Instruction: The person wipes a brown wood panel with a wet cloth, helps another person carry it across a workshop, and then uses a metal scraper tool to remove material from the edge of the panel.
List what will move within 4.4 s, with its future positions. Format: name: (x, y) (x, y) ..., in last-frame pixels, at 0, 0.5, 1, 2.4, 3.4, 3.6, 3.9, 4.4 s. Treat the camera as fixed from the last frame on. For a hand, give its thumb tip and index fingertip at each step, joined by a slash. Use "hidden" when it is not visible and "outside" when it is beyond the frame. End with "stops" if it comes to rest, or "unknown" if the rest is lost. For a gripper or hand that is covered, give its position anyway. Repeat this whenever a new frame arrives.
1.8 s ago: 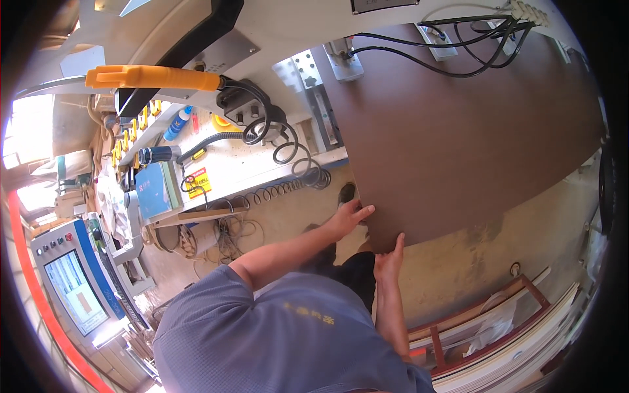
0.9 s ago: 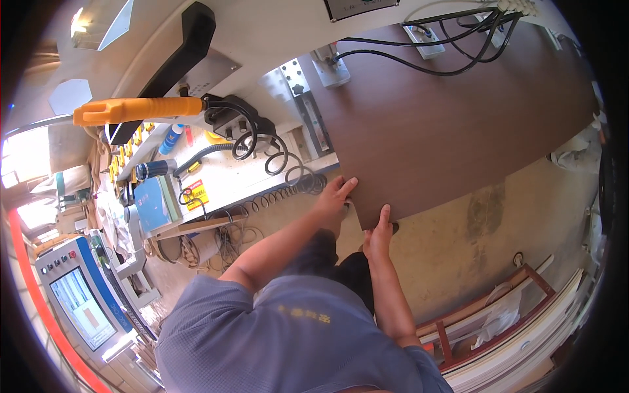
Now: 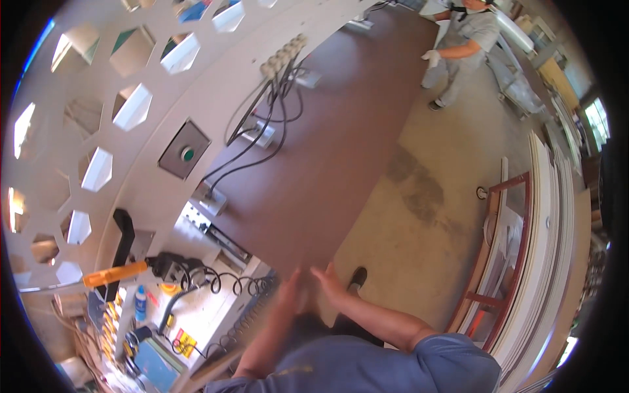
large dark brown wood panel: (329, 142) (358, 133) (388, 111) hidden hidden hidden hidden hidden
left hand: (297, 270)/(299, 269) (295, 277)/(287, 266) (339, 252)/(333, 256) (473, 83)/(471, 84) (570, 85)/(571, 88) (576, 96)/(576, 99) (572, 132)/(571, 134) (572, 142)/(570, 141)
right hand: (313, 266)/(320, 261) (317, 295)/(310, 289) (466, 245)/(458, 244) (530, 146)/(537, 150) (548, 139)/(546, 140) (544, 148)/(543, 148) (546, 155)/(545, 155) (560, 179)/(560, 179)

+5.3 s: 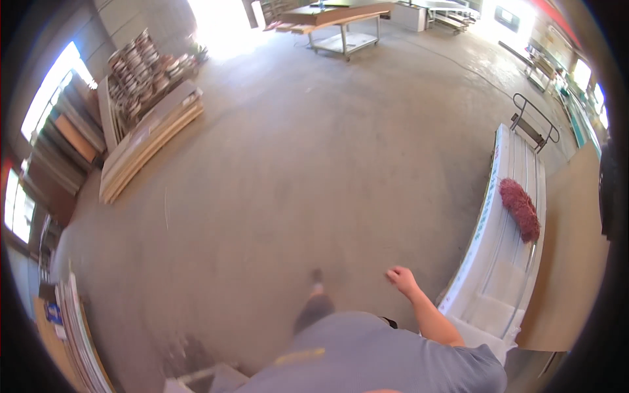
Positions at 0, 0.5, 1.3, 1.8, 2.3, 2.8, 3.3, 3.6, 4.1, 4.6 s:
left hand: (265, 361)/(265, 360) (290, 135)/(291, 137) (330, 77)/(329, 80) (359, 28)/(358, 30) (362, 2)/(358, 1) (375, 3)/(369, 2) (392, 2)/outside (397, 2)/outside outside outside
right hand: (387, 276)/(386, 280) (393, 248)/(393, 254) (397, 111)/(397, 113) (391, 37)/(391, 39) (410, 51)/(409, 53) (420, 28)/(420, 30) outside outside outside (404, 0)/(402, 1)

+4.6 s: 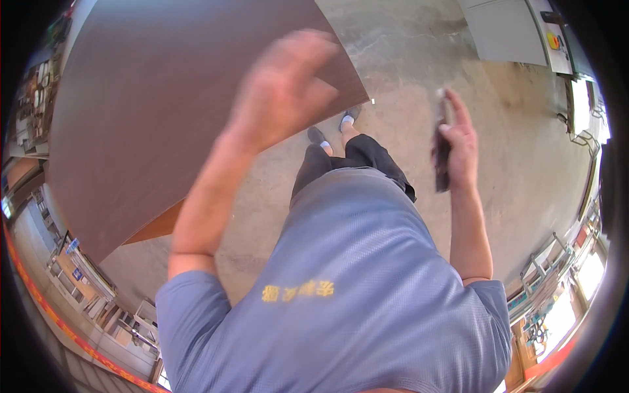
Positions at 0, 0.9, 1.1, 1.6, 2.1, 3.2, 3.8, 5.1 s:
flat metal scraper blade: (442, 142) (370, 153) (371, 155) (380, 139) (357, 61) outside outside hidden
left hand: (321, 85)/(332, 51) (324, 154)/(347, 126) (322, 153)/(347, 125) (331, 146)/(349, 112) (330, 95)/(315, 50) outside unknown
right hand: (443, 123)/(446, 91) (372, 137)/(372, 102) (372, 135)/(369, 103) (376, 116)/(364, 90) (339, 45)/(321, 33) outside outside unknown

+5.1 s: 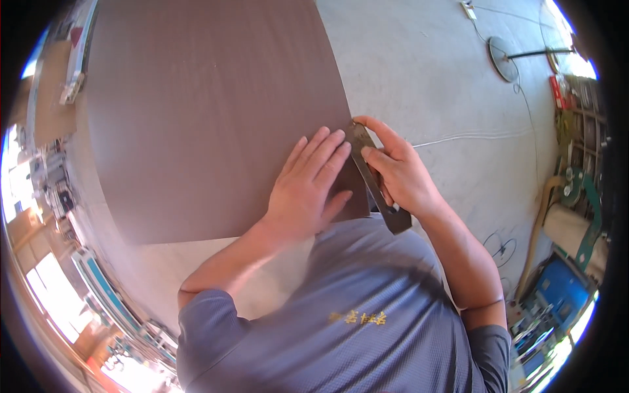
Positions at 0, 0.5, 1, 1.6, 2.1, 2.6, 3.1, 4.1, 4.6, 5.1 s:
flat metal scraper blade: (377, 177) (368, 62) outside outside outside hidden hidden hidden hidden hidden
left hand: (342, 192)/(348, 145) (348, 71)/(330, 33) unknown
right hand: (369, 153)/(358, 128) (356, 40)/(338, 30) outside outside unknown

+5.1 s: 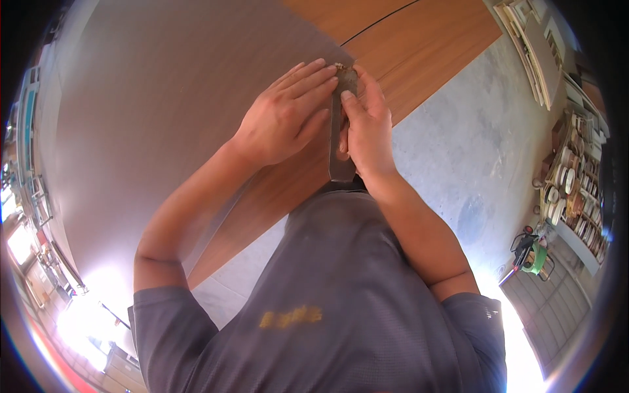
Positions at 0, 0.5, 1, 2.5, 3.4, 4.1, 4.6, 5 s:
flat metal scraper blade: (342, 124) (389, 105) (396, 91) outside outside hidden hidden hidden
left hand: (321, 108)/(334, 80) (347, 102)/(360, 74) (355, 116)/(357, 77) (264, 12)/outside (260, 16)/(223, 1) (432, 83)/(426, 46) outside outside/(282, 18)
right hand: (348, 95)/(349, 76) (379, 76)/(364, 55) (375, 71)/(351, 61) outside outside (513, 173)/(515, 161) (547, 66)/(545, 55) (519, 19)/(513, 11)

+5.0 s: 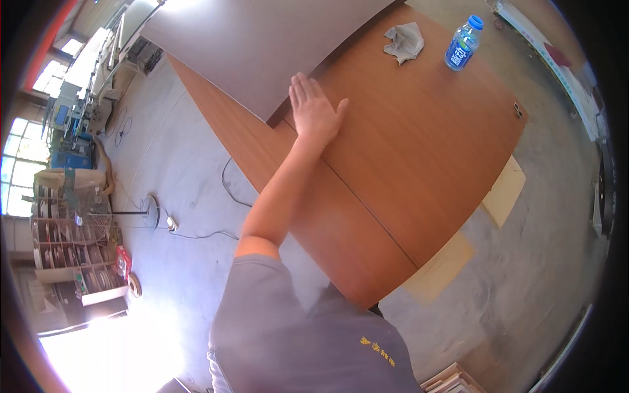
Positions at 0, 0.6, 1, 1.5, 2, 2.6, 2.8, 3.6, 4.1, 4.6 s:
flat metal scraper blade: hidden (474, 362) (507, 332) (538, 257) (546, 135) (506, 198) (507, 198) hidden hidden hidden
gray-beige wiping cloth: (404, 42) (404, 42) (404, 42) (404, 42) (404, 42) (404, 42) (407, 53) outside (386, 16) outside
clear plastic bottle with blue label: (463, 44) (463, 44) (463, 44) (463, 44) (463, 44) (463, 44) (463, 44) (463, 44) (469, 49) outside
left hand: (344, 98)/(310, 76) (406, 148)/(381, 122) (451, 202)/(427, 185) (481, 111)/(459, 95) (545, 141)/(532, 137) (507, 193)/(507, 198) (515, 202)/(515, 209) (487, 57)/(504, 87) (459, 59)/(462, 80) (449, 10)/outside
right hand: (434, 374)/(444, 368) (474, 357)/(477, 350) (510, 323)/(507, 323) (551, 260)/(551, 266) (546, 134)/(533, 123) (472, 30)/(468, 31) (425, 45)/(413, 43) outside (400, 11)/(397, 17) outside

